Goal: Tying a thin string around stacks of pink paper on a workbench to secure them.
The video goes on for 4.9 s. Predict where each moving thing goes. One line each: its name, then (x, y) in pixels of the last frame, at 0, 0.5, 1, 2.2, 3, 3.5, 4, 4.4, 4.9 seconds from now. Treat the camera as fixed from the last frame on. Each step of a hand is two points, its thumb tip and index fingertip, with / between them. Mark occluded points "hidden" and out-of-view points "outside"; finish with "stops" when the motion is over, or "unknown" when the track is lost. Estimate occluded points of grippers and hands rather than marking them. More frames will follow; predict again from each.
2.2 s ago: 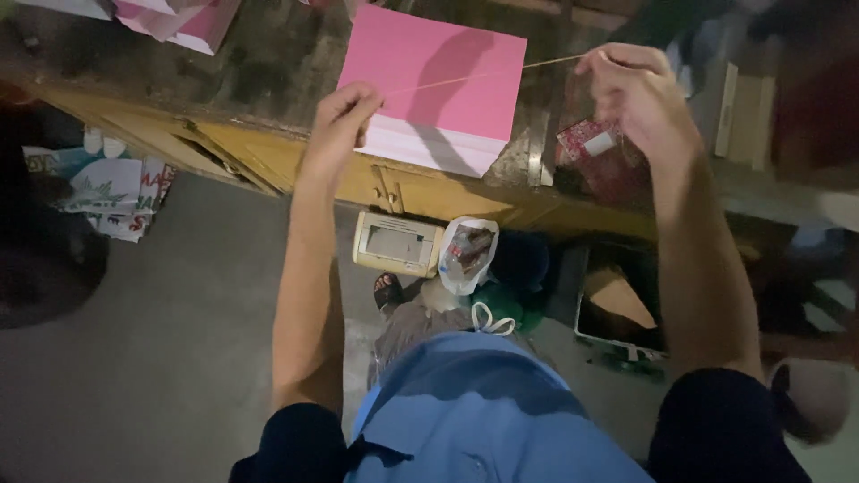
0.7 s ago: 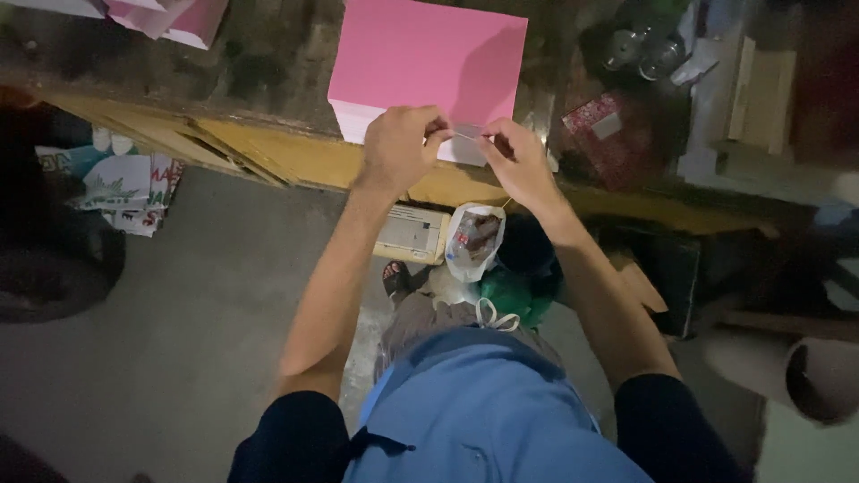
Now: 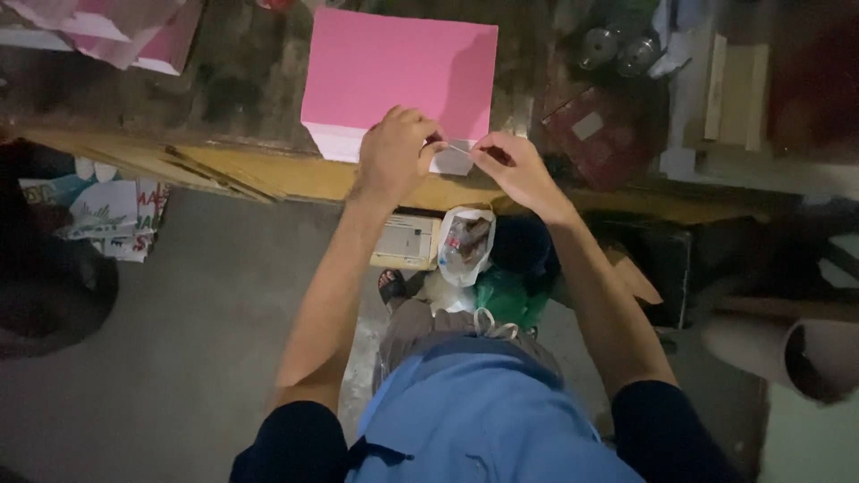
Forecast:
thin string: (459, 149) (500, 99) (518, 41) (482, 42) (481, 29) (480, 20) stops
left hand: (443, 149)/(437, 145) (481, 97)/(478, 82) (469, 59)/(470, 24) (464, 39)/outside (461, 33)/(450, 39) (474, 30)/(492, 2) (472, 27)/(470, 22) (465, 33)/(464, 32) (473, 16)/(468, 25)
right hand: (473, 154)/(468, 151) (507, 106)/(507, 104) (518, 57)/(515, 59) (483, 34)/(482, 32) (478, 37)/(473, 38) (481, 30)/(477, 24) (477, 28)/(476, 24) (472, 53)/(469, 45) (482, 27)/(480, 21)

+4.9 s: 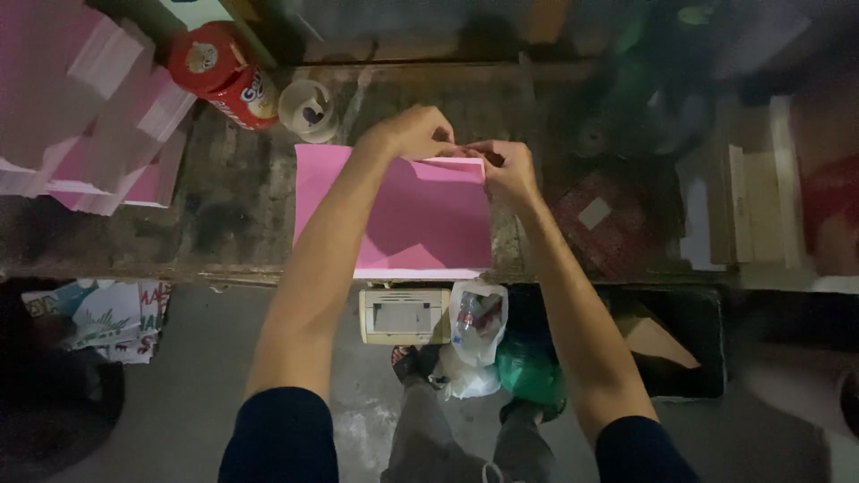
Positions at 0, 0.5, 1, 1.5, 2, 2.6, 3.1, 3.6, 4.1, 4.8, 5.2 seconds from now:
thin string: (459, 149) hidden hidden hidden (297, 184) (291, 279) (296, 288) hidden hidden (412, 306) (391, 315)
left hand: (455, 151)/(451, 157) (445, 152)/(433, 161) (377, 148)/(364, 150) (298, 138)/(303, 110) (297, 179)/(296, 190) (285, 289)/(290, 298) (296, 297)/(303, 299) (299, 263)/(226, 253) (310, 275)/(302, 265) (314, 289)/(318, 289) (305, 288)/(315, 295)
right hand: (466, 156)/(463, 148) (468, 175)/(463, 170) (476, 178)/(491, 203) (481, 166)/(484, 202) (500, 190)/(504, 191) (501, 258)/(515, 272) (497, 300)/(485, 295) (473, 269)/(464, 279) (488, 276)/(473, 279) (407, 327)/(405, 330) (434, 319)/(411, 303)

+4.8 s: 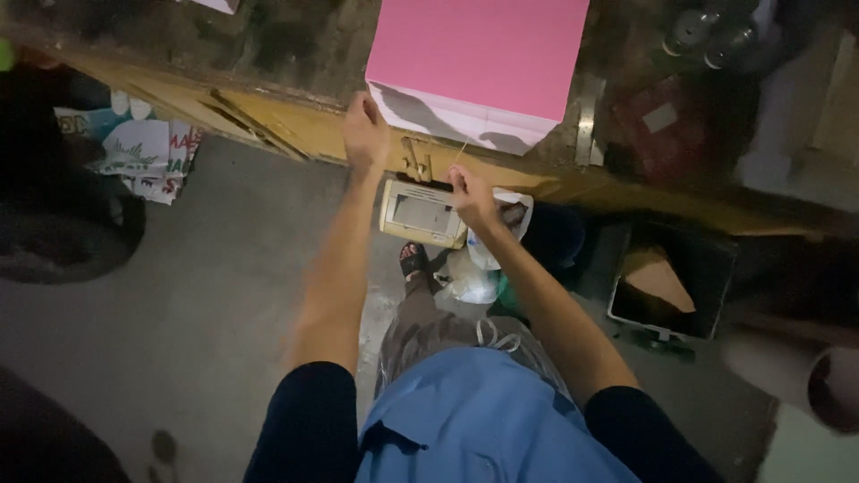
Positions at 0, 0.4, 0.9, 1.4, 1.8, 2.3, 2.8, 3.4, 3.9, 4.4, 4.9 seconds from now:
thin string: (460, 152) (438, 156) (410, 161) (383, 166) (366, 185) hidden hidden hidden hidden hidden hidden
thin pad of pink paper: (476, 43) (476, 43) (476, 43) (476, 43) (476, 43) (476, 43) (489, 39) (529, 111) (526, 151) (524, 145) (410, 143)
left hand: (373, 107)/(376, 109) (366, 103)/(371, 117) (363, 107)/(367, 115) (371, 104)/(374, 115) (369, 100)/(372, 113) (479, 124)/(481, 34) (483, 108)/(490, 69) (526, 162)/(500, 136) (460, 164)/(456, 145) (435, 208)/(434, 170) (327, 222)/(326, 190)
right hand: (450, 171)/(445, 178) (488, 150)/(469, 132) (453, 138)/(445, 127) (376, 187)/(383, 205) (368, 239)/(364, 232) (512, 181)/(509, 181) (689, 67)/(692, 65) (549, 160)/(556, 151) (554, 175)/(566, 151) (574, 184)/(578, 141) (469, 153)/(481, 104)

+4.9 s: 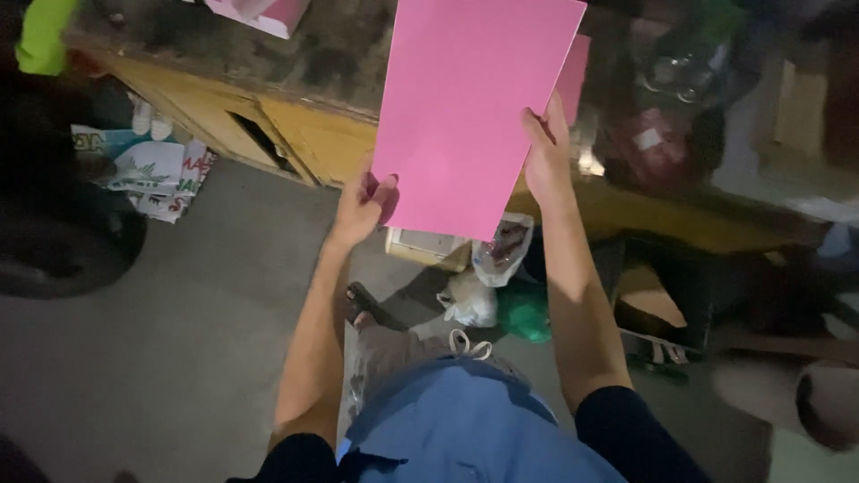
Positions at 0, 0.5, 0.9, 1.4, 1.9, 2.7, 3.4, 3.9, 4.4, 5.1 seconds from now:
thin pad of pink paper: (470, 110) (254, 67) outside outside outside outside outside outside outside outside
left hand: (391, 178)/(393, 151) (196, 110)/(199, 91) outside outside outside outside outside outside outside outside
right hand: (524, 110)/(533, 76) (299, 62)/(311, 32) outside outside outside outside outside outside outside outside

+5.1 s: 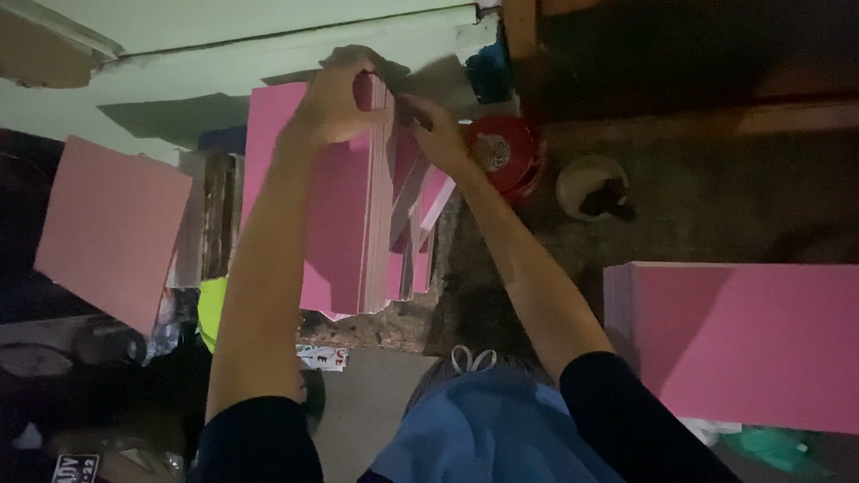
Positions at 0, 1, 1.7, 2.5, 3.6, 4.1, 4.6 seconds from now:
thin pad of pink paper: (319, 195) (316, 197) (316, 197) (333, 183) (360, 147) (354, 166) (356, 157)
left hand: (387, 113)/(375, 77) (383, 110)/(392, 88) (388, 111)/(384, 89) (215, 208)/(220, 189) (239, 203)/(234, 178) (200, 201)/(253, 185) (219, 228)/(229, 201)
right hand: (412, 120)/(397, 95) (408, 121)/(396, 99) (415, 132)/(397, 108) (370, 186)/(396, 142) (389, 178)/(405, 140) (413, 143)/(381, 129) (363, 251)/(369, 168)

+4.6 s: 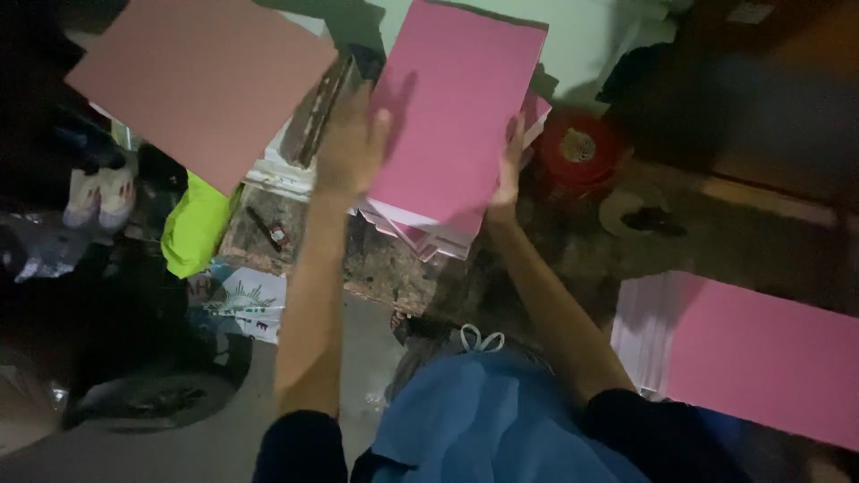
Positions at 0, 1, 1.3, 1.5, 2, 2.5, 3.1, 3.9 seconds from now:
left hand: (389, 109)/(380, 93) (471, 193)/(457, 139) (466, 188)/(454, 141) (460, 199)/(451, 160) (430, 355)/(425, 328) (459, 404)/(461, 379) (467, 386)/(457, 361) (387, 473)/(381, 457)
right hand: (491, 186)/(517, 115) (461, 80)/(473, 36) (464, 138)/(459, 98) (481, 186)/(470, 150) (663, 356)/(692, 340) (653, 372)/(693, 350) (623, 415)/(635, 387) (474, 313)/(474, 277)

